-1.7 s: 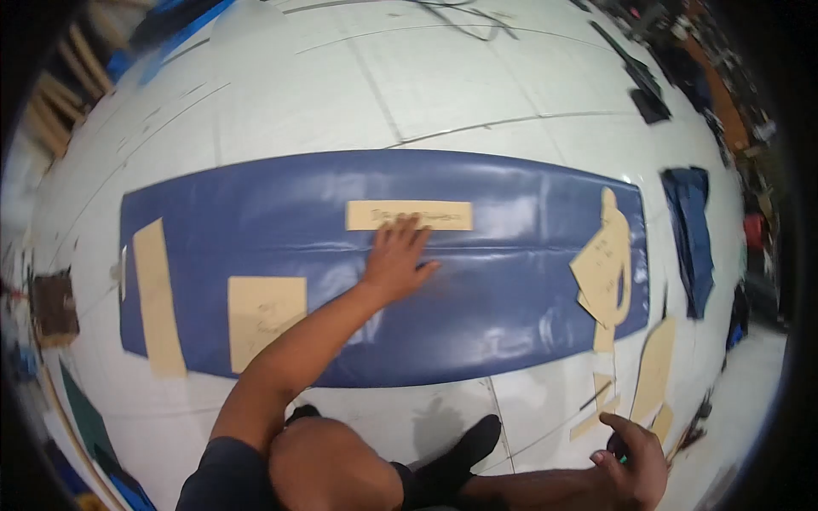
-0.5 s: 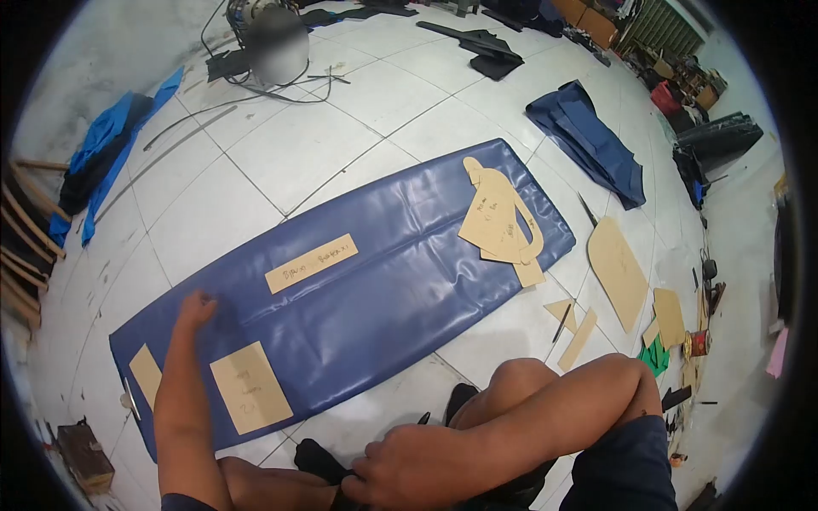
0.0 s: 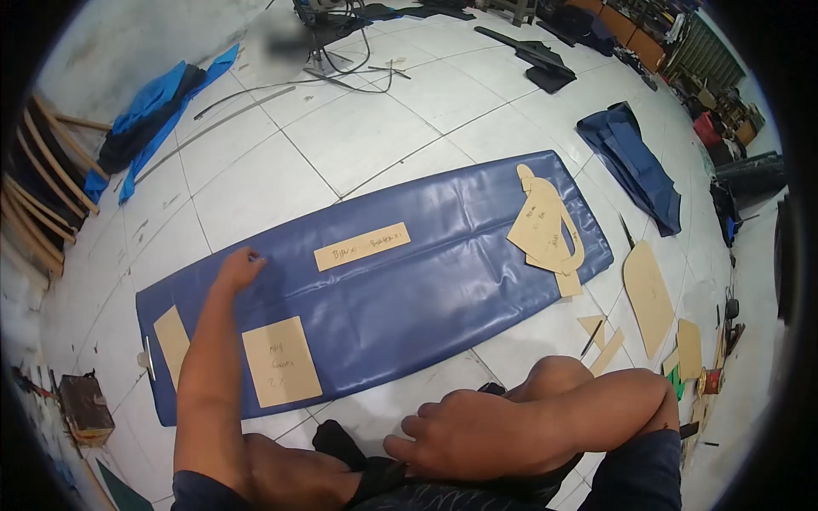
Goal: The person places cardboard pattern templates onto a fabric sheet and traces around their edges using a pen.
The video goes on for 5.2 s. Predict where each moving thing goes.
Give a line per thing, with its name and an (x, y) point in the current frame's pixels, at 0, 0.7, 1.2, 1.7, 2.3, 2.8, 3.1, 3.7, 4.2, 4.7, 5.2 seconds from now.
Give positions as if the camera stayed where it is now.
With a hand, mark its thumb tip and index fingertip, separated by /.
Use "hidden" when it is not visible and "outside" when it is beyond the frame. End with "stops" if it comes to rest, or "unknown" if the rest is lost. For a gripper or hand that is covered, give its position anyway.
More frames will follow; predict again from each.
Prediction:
long rectangular labeled cardboard template: (362, 247) (370, 242) (389, 287) (410, 322) (434, 301) stops
triangular cardboard template: (593, 328) (593, 328) (593, 328) (593, 328) (635, 304) (467, 187) (450, 189) (450, 180) (459, 193) (461, 198) (458, 200)
black pen: (531, 390) (594, 369) (616, 360) (611, 332) (639, 329) (474, 220) (471, 222) (524, 247) (518, 249) stops
left hand: (263, 262)/(253, 256) (341, 271)/(339, 248) (347, 312)/(353, 276) (382, 339)/(385, 307) (456, 297)/(451, 279) (441, 269)/(435, 259) (442, 239)/(436, 225) (455, 213)/(445, 193) (470, 227)/(459, 207) (449, 213)/(450, 196) (462, 219)/(444, 202)
right hand: (418, 472)/(409, 444) (630, 268)/(636, 241) (607, 355)/(606, 362) (594, 340)/(604, 341) (631, 314)/(630, 315) (464, 201)/(458, 204) (457, 208)/(453, 216) (509, 236)/(507, 239) (502, 241)/(501, 244) stops

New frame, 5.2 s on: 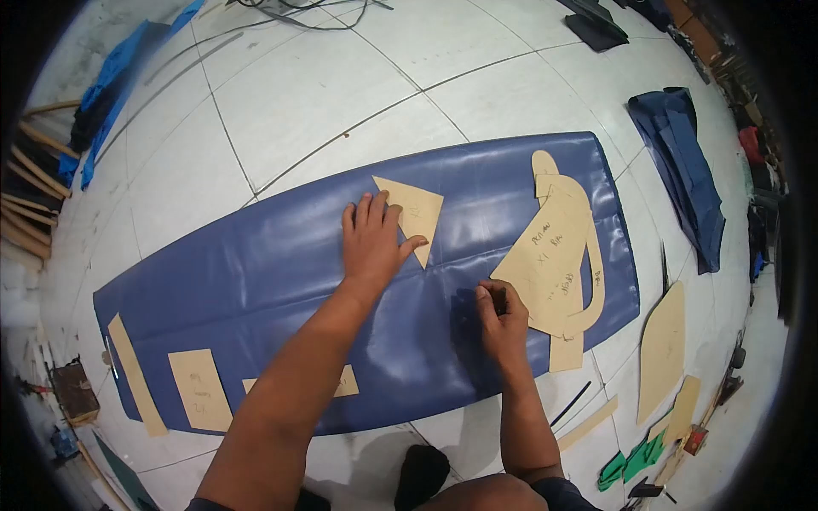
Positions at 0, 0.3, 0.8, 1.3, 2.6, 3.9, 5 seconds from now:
black pen: (497, 301) (494, 301) (492, 306) (490, 311) (427, 275) (404, 451) (400, 448)
right hand: (478, 292)/(480, 288) (476, 293)/(479, 288) (474, 299)/(477, 294) (470, 302)/(474, 295) (430, 283)/(429, 252) (392, 461)/(398, 447) (396, 454)/(406, 450)

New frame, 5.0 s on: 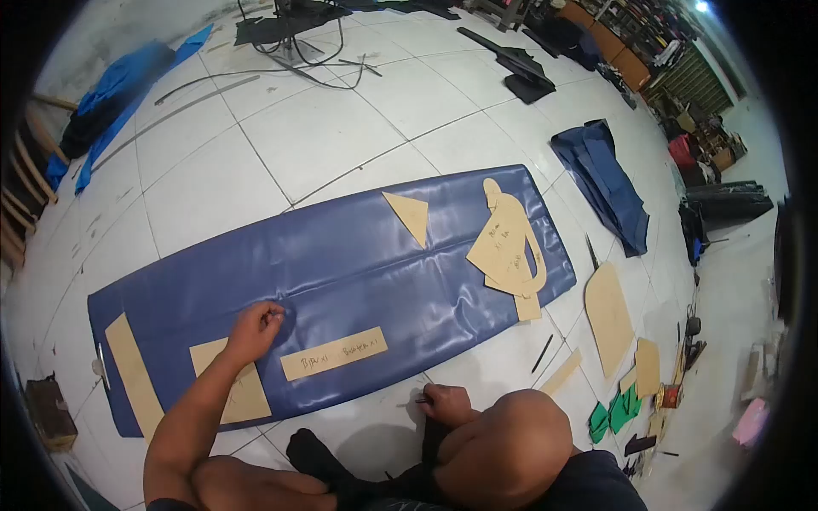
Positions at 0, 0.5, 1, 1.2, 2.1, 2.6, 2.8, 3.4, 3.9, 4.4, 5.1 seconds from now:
left hand: (279, 320)/(279, 314) (244, 346)/(241, 341) (236, 336)/(232, 332) (247, 329)/(243, 324) (416, 231)/(409, 207) (415, 234)/(405, 212) stops

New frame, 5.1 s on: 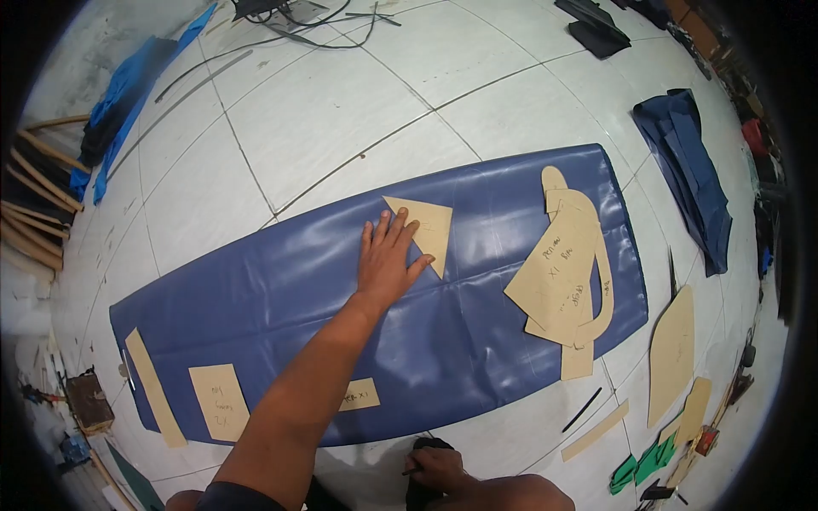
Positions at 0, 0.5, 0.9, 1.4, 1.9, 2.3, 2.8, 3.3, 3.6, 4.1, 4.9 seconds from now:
black pen: (413, 470) (413, 471) (414, 471) (413, 471) (412, 471) (413, 469) (530, 367) (415, 202) (407, 201) stops
left hand: (430, 258)/(413, 223) (429, 257)/(414, 223) (429, 257)/(414, 221) (430, 255)/(426, 225) (431, 252)/(427, 231) (429, 244)/(429, 232) (439, 249)/(428, 227) (460, 256)/(455, 224) (457, 249)/(453, 235) (463, 257)/(458, 248) (461, 254)/(457, 236)
right hand: (407, 462)/(412, 459) (408, 462)/(414, 458) (406, 463)/(413, 460) (405, 464)/(414, 461) (407, 466)/(415, 462) (406, 463)/(416, 462) (521, 361)/(508, 359) (410, 210)/(407, 198) (399, 207)/(396, 196) (398, 206)/(395, 195) (398, 212)/(400, 204)

